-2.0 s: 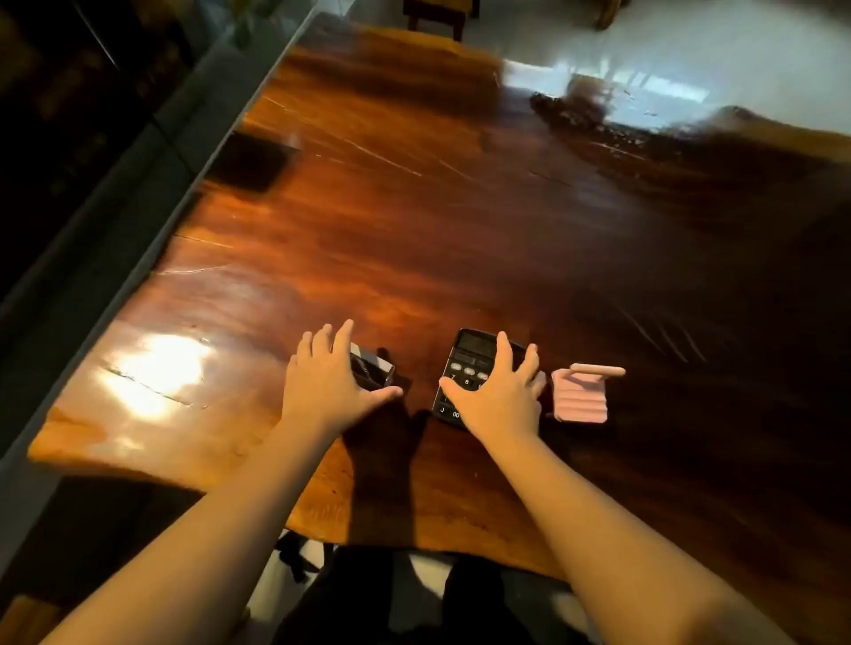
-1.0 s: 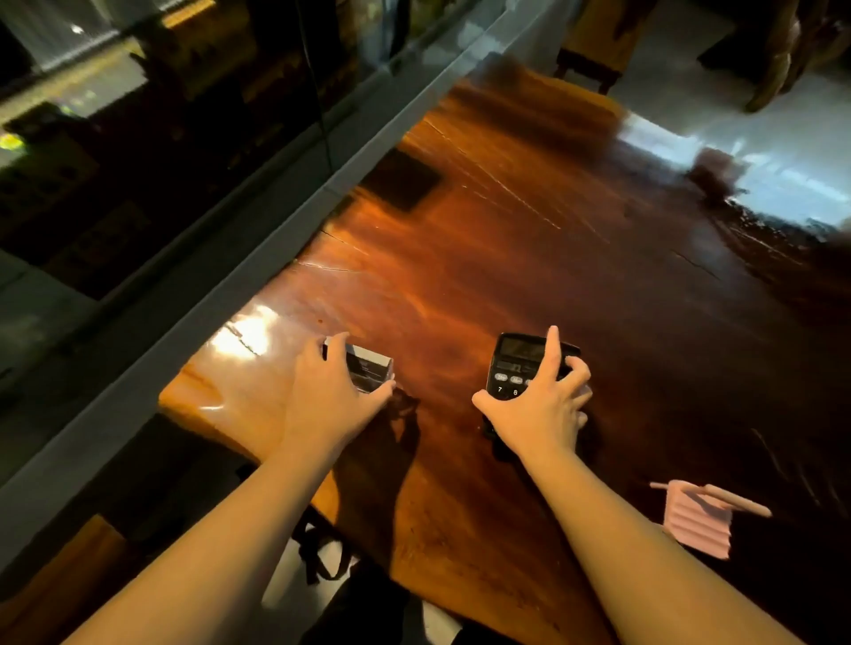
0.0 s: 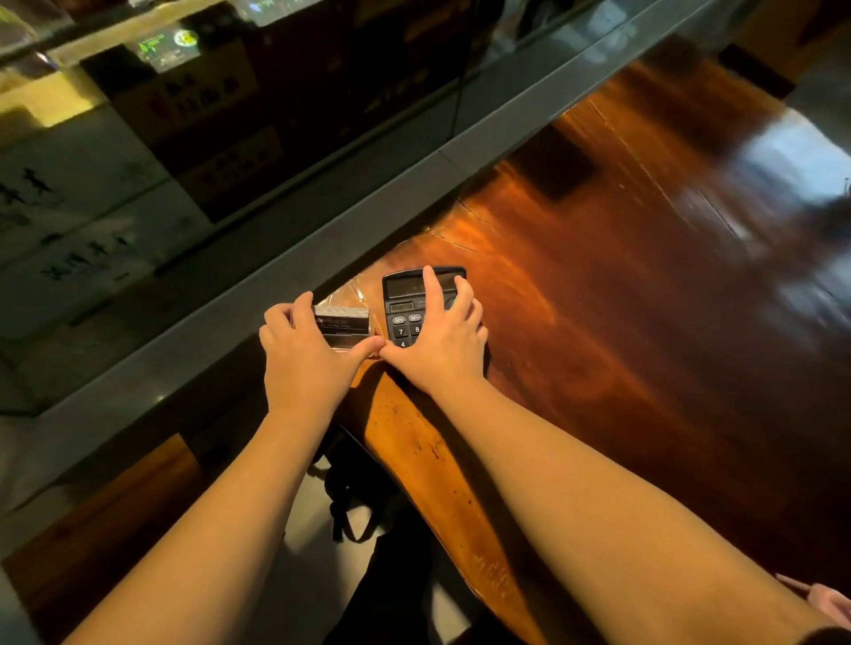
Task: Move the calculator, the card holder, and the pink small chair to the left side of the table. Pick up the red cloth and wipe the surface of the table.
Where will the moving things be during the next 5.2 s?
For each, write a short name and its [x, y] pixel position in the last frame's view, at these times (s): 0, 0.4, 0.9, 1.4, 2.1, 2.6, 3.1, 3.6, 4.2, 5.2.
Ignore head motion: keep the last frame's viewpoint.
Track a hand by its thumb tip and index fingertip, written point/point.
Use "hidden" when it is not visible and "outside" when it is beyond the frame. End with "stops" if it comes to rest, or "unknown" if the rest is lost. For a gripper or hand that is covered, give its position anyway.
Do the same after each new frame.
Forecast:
small pink chair: [827, 601] [827, 601] [827, 601] [836, 627] [749, 494] [570, 326] [524, 305] stops
left hand: [382, 334]/[307, 292] [431, 359]/[393, 297] [657, 517]/[650, 429] [691, 565]/[665, 459] [607, 496]/[567, 406] [516, 471]/[472, 391] [490, 456]/[447, 380] [528, 472]/[515, 407] outside outside
right hand: [376, 338]/[433, 268] [475, 368]/[531, 315] [746, 535]/[769, 520] [806, 612]/outside [716, 499]/[810, 492] [543, 346]/[598, 319] [495, 325]/[547, 299] [612, 430]/[629, 403] outside outside

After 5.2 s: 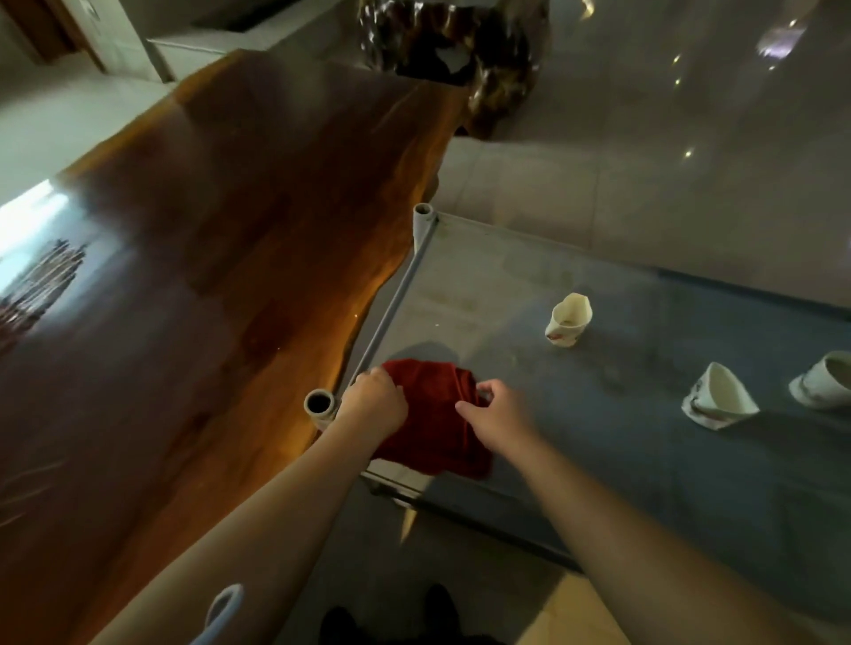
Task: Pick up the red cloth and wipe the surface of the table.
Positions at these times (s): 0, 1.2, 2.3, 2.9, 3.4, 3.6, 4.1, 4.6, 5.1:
red cloth: [428, 416] [135, 568] outside outside outside outside outside outside [44, 596]
left hand: [398, 384]/[381, 382] [132, 520]/[156, 488] outside outside outside outside outside outside outside
right hand: [456, 402]/[474, 387] [230, 496]/[229, 446] [8, 583]/[29, 533] outside/[4, 588] outside outside outside outside [83, 607]/[72, 553]

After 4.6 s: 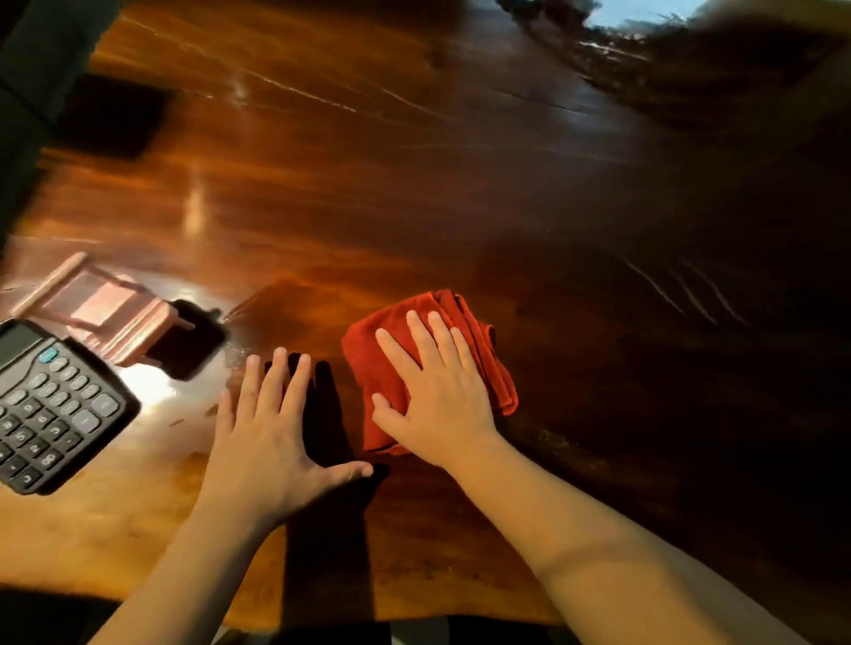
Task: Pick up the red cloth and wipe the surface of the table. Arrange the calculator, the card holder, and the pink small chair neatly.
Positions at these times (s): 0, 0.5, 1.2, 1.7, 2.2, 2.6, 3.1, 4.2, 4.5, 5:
red cloth: [428, 372] [687, 462] [555, 447] [320, 447] [347, 473] [518, 478] [702, 528] [474, 508] [475, 526] [465, 522]
left hand: [372, 463]/[302, 350] [552, 460]/[504, 347] [409, 484]/[351, 394] [183, 546]/[130, 471] [240, 531]/[211, 438] [435, 515]/[402, 414] [572, 528]/[538, 422] [319, 544]/[259, 461] [183, 512]/[113, 449] [50, 412]/outside
right hand: [378, 394]/[386, 328] [654, 452]/[686, 402] [500, 460]/[522, 399] [226, 503]/[234, 425] [277, 522]/[274, 452] [473, 505]/[490, 436] [681, 528]/[712, 477] [399, 573]/[415, 492] [382, 552]/[405, 502] [141, 382]/[162, 327]

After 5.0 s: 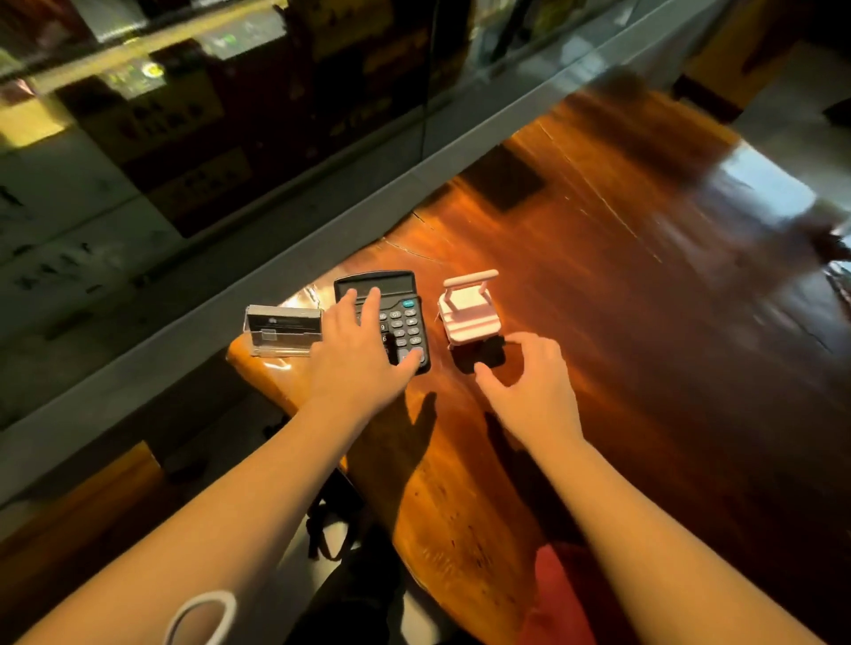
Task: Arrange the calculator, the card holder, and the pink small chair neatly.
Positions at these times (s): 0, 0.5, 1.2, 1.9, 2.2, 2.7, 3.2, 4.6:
black calculator: [382, 323] [381, 320] [432, 331] [714, 449] [747, 474] [755, 482] [768, 490] [768, 490]
clear card holder: [286, 330] [286, 330] [286, 330] [286, 330] [286, 330] [286, 330] [286, 330] [472, 315]
small pink chair: [468, 309] [466, 307] [610, 377] outside outside outside stops
left hand: [420, 348]/[370, 286] [437, 345]/[384, 287] [490, 364]/[453, 303] [780, 524]/[767, 440] [809, 555]/[794, 474] [814, 568]/[791, 481] [621, 445]/[595, 369] [463, 334]/[474, 304]
right hand: [479, 366]/[503, 339] [440, 331]/[477, 305] [575, 386]/[624, 377] [814, 555]/outside [838, 559]/outside [847, 575]/outside [674, 517]/[720, 496] [557, 438]/[584, 411]

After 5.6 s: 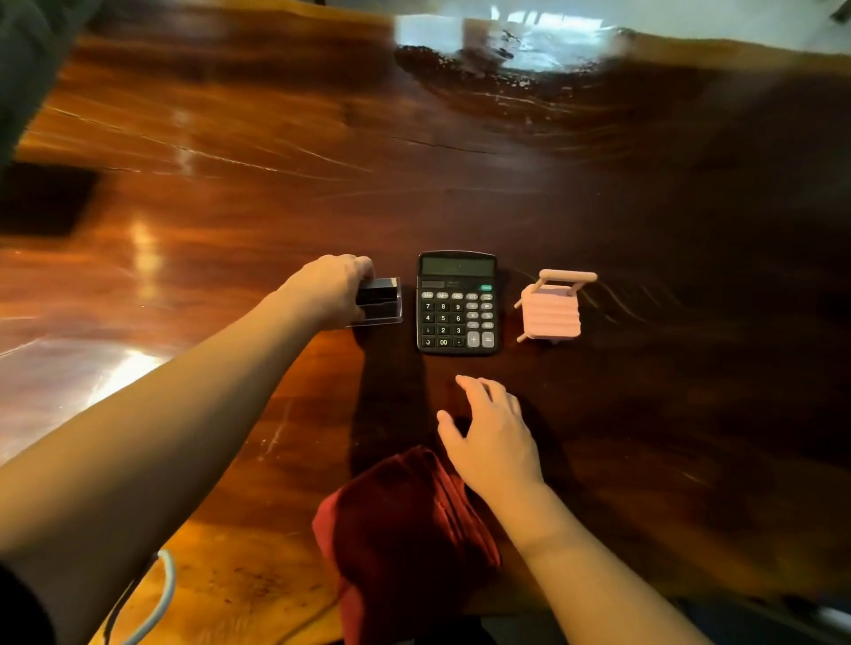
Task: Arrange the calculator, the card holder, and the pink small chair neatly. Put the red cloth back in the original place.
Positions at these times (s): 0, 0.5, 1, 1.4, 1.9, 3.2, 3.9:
red cloth: [406, 543] [406, 543] [399, 537] [398, 538] [398, 535] outside outside
left hand: [358, 317]/[368, 283] [340, 328]/[333, 324] [339, 510]/[307, 524] [348, 520]/[324, 524] [349, 505]/[343, 521] outside outside
right hand: [443, 410]/[458, 374] [431, 428]/[442, 391] [417, 503]/[435, 465] [413, 492]/[433, 473] [424, 517]/[430, 517] outside outside

